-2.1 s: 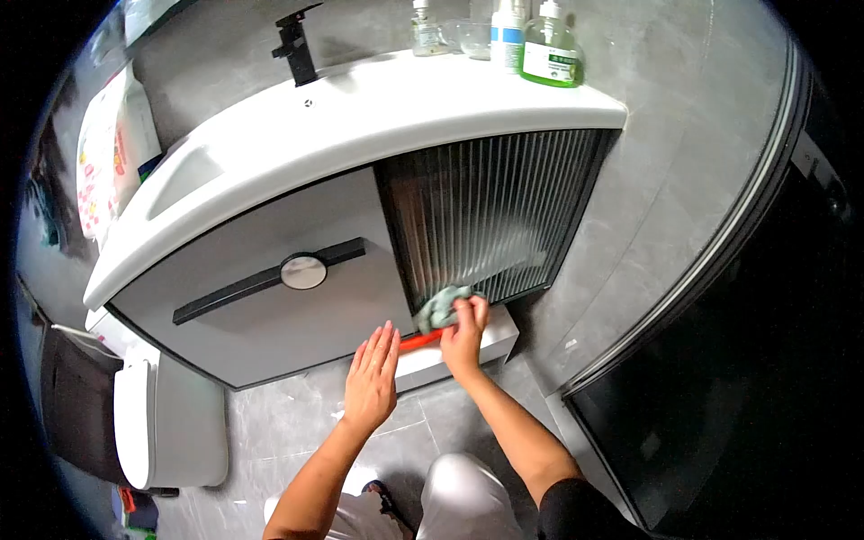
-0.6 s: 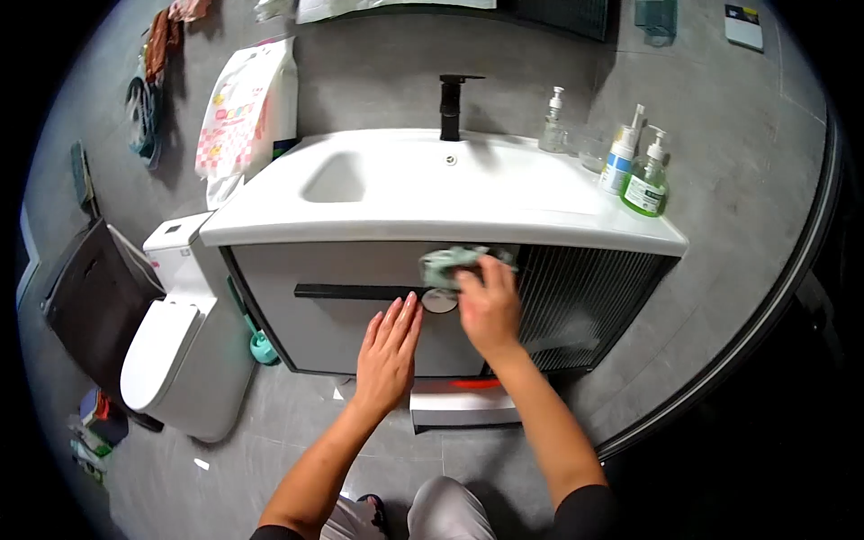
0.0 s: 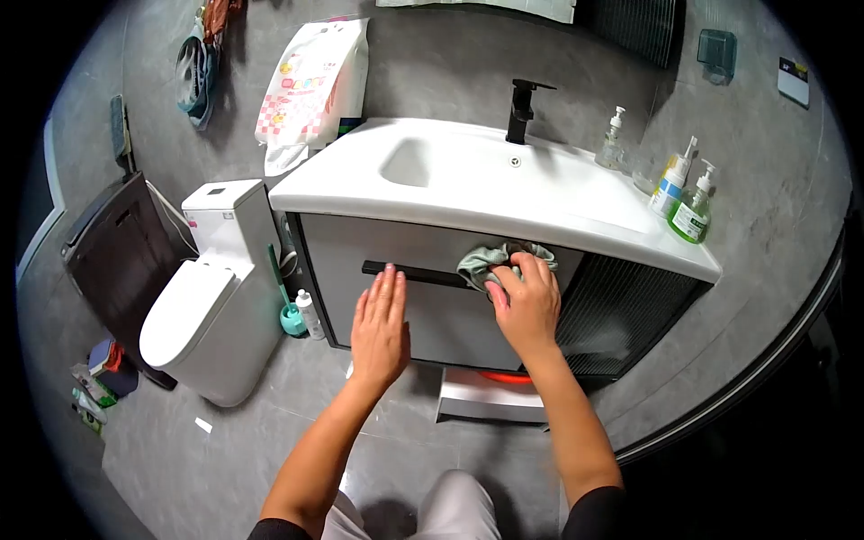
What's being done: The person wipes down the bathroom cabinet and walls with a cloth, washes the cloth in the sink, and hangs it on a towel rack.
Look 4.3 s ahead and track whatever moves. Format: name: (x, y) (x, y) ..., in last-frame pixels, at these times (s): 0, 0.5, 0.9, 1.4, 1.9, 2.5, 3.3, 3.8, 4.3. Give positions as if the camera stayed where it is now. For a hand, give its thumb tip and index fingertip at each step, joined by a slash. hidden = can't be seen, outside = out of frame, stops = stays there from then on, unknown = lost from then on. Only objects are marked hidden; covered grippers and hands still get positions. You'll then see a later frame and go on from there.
pale green cleaning cloth: (499, 262) (448, 260) (413, 245) (317, 270) (389, 301) (458, 304) (488, 355) (434, 349) (425, 329)
left hand: (399, 324)/(400, 274) (360, 317)/(363, 275) (332, 317)/(328, 269) (312, 332)/(303, 293) (319, 346)/(313, 307) (393, 352)/(405, 315) (404, 387)/(422, 355) (375, 396)/(379, 361) (345, 381)/(337, 347)
right hand: (491, 286)/(497, 272) (441, 277)/(438, 267) (410, 260)/(412, 247) (314, 294)/(310, 285) (394, 315)/(390, 302) (446, 327)/(457, 306) (484, 377)/(476, 362) (427, 374)/(422, 358) (426, 348)/(411, 335)

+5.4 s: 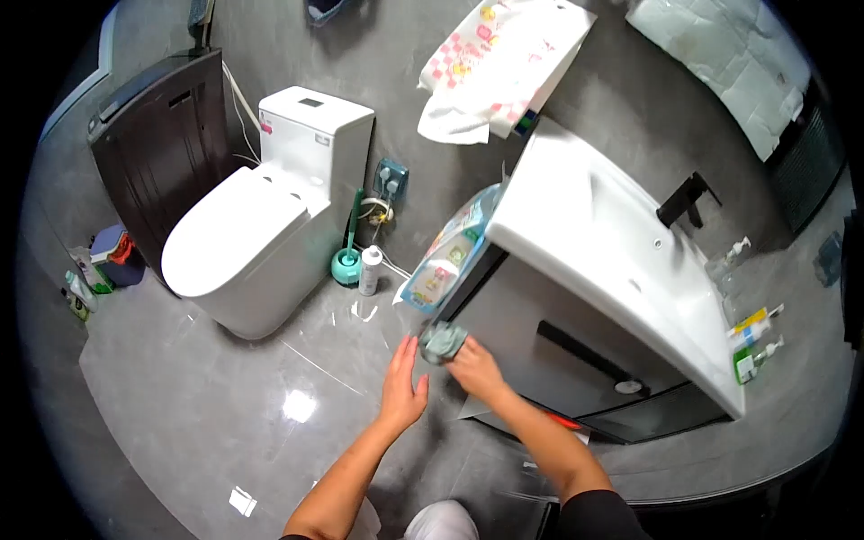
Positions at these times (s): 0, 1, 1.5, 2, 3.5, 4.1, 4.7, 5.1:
pale green cleaning cloth: (443, 342) (528, 171) (518, 139) (465, 159) (755, 217) (642, 170) (618, 122) (492, 109)
blue striped teddy bear tissue pack: (450, 252) (466, 204) (482, 182) (497, 110) (638, 233) (591, 213) (608, 240) (608, 240)
left hand: (424, 378)/(415, 339) (499, 193)/(482, 188) (505, 155)/(502, 164) (513, 49)/(507, 64) (616, 124)/(626, 153) (582, 144)/(536, 145) (554, 128)/(532, 140) (478, 127)/(493, 164)
right hand: (450, 364)/(437, 354) (546, 180)/(543, 157) (538, 148)/(541, 133) (442, 146)/(485, 148) (755, 216)/(758, 212) (599, 183)/(643, 157) (604, 134)/(624, 104) (469, 81)/(511, 59)

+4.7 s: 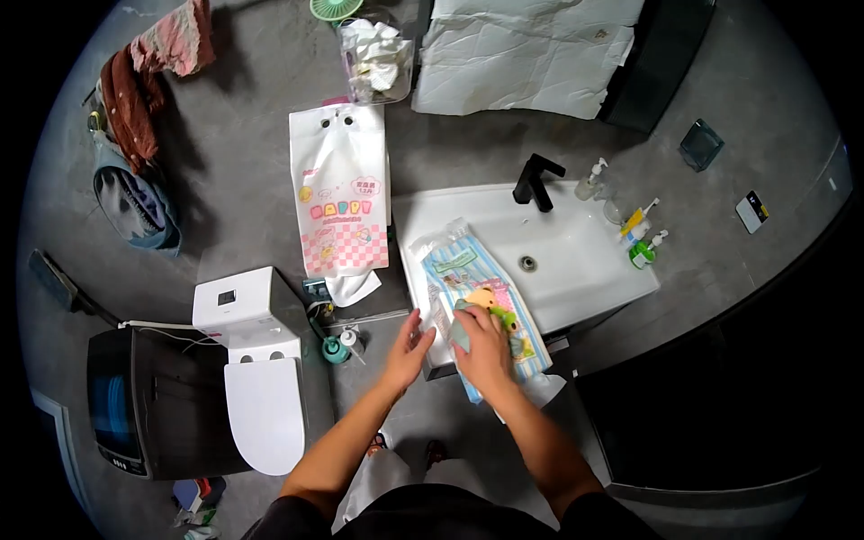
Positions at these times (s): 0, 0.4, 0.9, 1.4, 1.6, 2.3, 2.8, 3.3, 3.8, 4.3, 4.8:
pale green cleaning cloth: (460, 332) (396, 340) (405, 334) (417, 325) (417, 331) (422, 351) (420, 340) (408, 321) (417, 344) (415, 338) (402, 301)
left hand: (430, 331)/(416, 312) (392, 340)/(410, 341) (399, 345)/(404, 339) (425, 353)/(427, 338) (424, 355)/(427, 339) (427, 374)/(431, 364) (425, 359)/(428, 346) (418, 339)/(418, 323) (425, 366)/(427, 353) (424, 358)/(423, 341) (411, 312)/(410, 300)
right hand: (457, 345)/(458, 312) (390, 366)/(391, 332) (409, 368)/(403, 348) (421, 373)/(429, 357) (420, 375)/(428, 358) (426, 388)/(433, 374) (420, 377)/(415, 370) (425, 377)/(419, 370) (431, 376)/(425, 372) (432, 376)/(425, 369) (432, 364)/(426, 360)

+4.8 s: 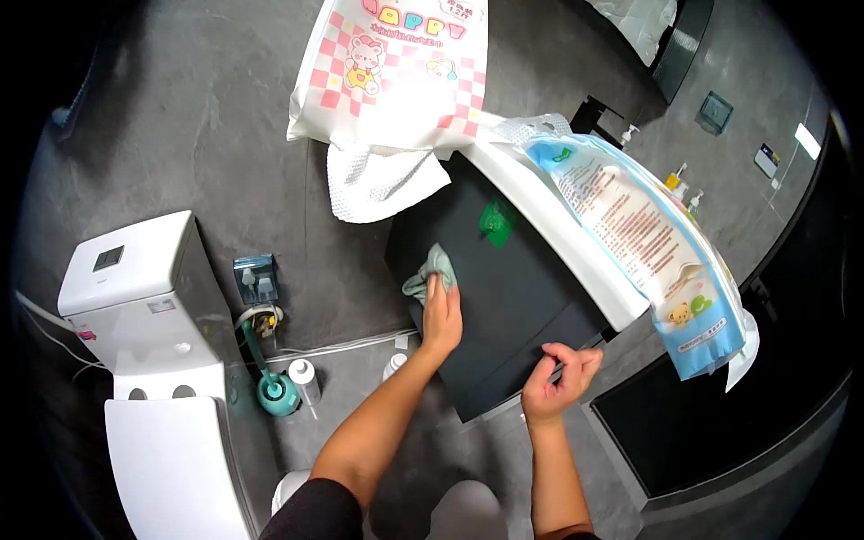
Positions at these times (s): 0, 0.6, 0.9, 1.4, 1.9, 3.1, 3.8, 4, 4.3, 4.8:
pale green cleaning cloth: (431, 271) (461, 283) (459, 292) (481, 274) (517, 319) (455, 316) (445, 297) (408, 303) (283, 181) outside
left hand: (454, 288)/(442, 271) (487, 311)/(477, 283) (485, 322)/(477, 297) (507, 308)/(503, 276) (537, 368)/(545, 332) (481, 343)/(476, 315) (430, 300)/(437, 297) (396, 284)/(390, 295) (296, 162)/(274, 136) outside
right hand: (551, 356)/(546, 346) (551, 358)/(543, 352) (550, 358)/(541, 352) (550, 365)/(549, 356) (558, 371)/(560, 366) (549, 383)/(551, 373) (490, 349)/(493, 323) (458, 275)/(468, 230) (462, 64)/(484, 38) outside/(494, 1)

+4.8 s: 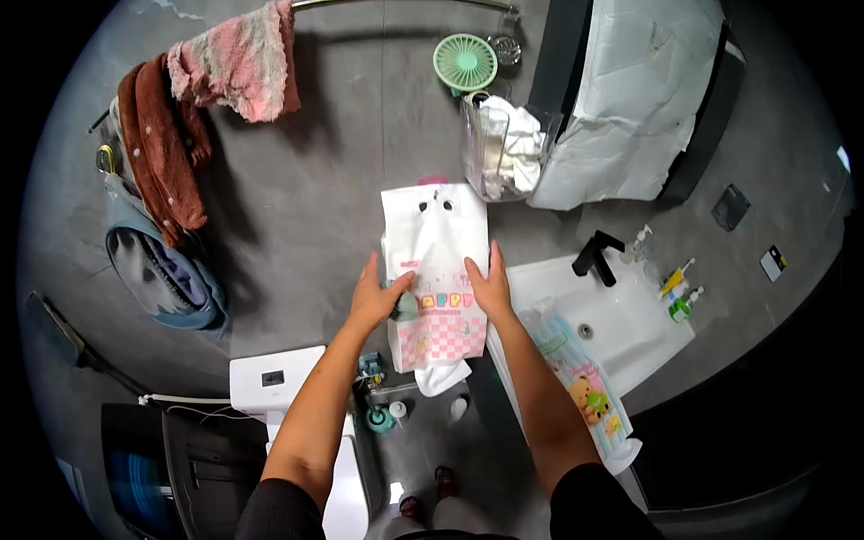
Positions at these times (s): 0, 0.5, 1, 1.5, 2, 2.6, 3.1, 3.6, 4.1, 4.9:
pale green cleaning cloth: (404, 305) (393, 271) (396, 250) (384, 344) (393, 424) (403, 438) (385, 422) (463, 381) (523, 333) (534, 329)
white and pink HAPPY towel pack: (436, 281) (432, 280) (427, 266) (423, 339) (427, 423) (433, 434) (455, 392) (529, 299) (546, 281) (548, 272)
left hand: (409, 278)/(370, 256) (403, 236)/(392, 234) (403, 208)/(399, 212) (390, 309)/(389, 311) (404, 401)/(406, 400) (413, 415)/(414, 414) (380, 397)/(349, 370) (475, 358)/(444, 318) (534, 311)/(504, 286) (546, 306)/(513, 290)
right hand: (468, 261)/(494, 242) (461, 212)/(470, 206) (472, 203)/(475, 199) (453, 300)/(452, 297) (456, 401)/(461, 388) (456, 415)/(459, 412) (522, 354)/(512, 342) (593, 294)/(581, 289) (598, 269)/(604, 270) (594, 265)/(596, 257)

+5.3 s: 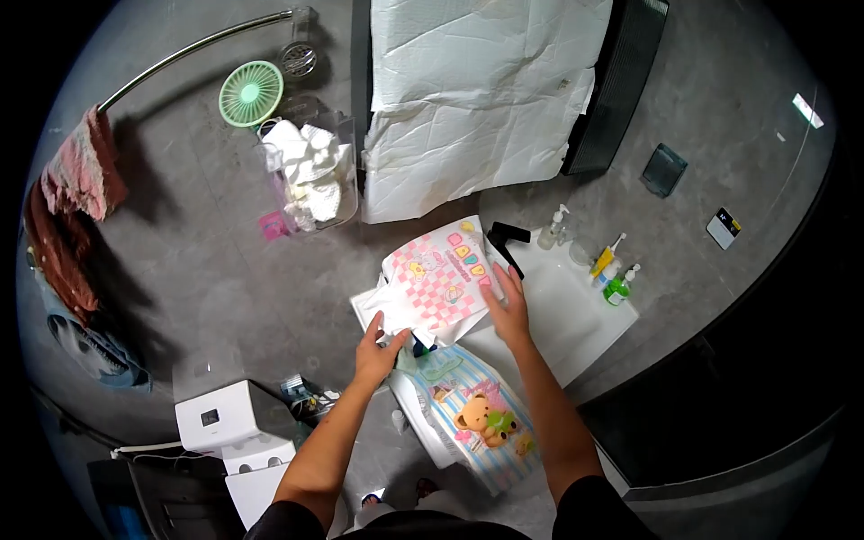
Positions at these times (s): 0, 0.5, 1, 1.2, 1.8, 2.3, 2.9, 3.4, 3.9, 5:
pale green cleaning cloth: (404, 358) (352, 407) (395, 382) (385, 374) (378, 367) (370, 352) (369, 353) (385, 383) (395, 395) (393, 392)
left hand: (407, 333)/(378, 315) (333, 391)/(353, 391) (397, 397)/(405, 392) (387, 379)/(380, 361) (383, 372)/(377, 359) (375, 357)/(369, 344) (374, 360)/(375, 353) (395, 394)/(393, 383) (404, 408)/(402, 395) (402, 406)/(400, 392)
right hand: (481, 289)/(494, 266) (370, 410)/(358, 393) (395, 426)/(401, 407) (385, 432)/(392, 410) (376, 421)/(385, 404) (376, 414)/(374, 406) (380, 410)/(376, 402) (386, 424)/(384, 416) (393, 431)/(391, 417) (400, 435)/(396, 421)

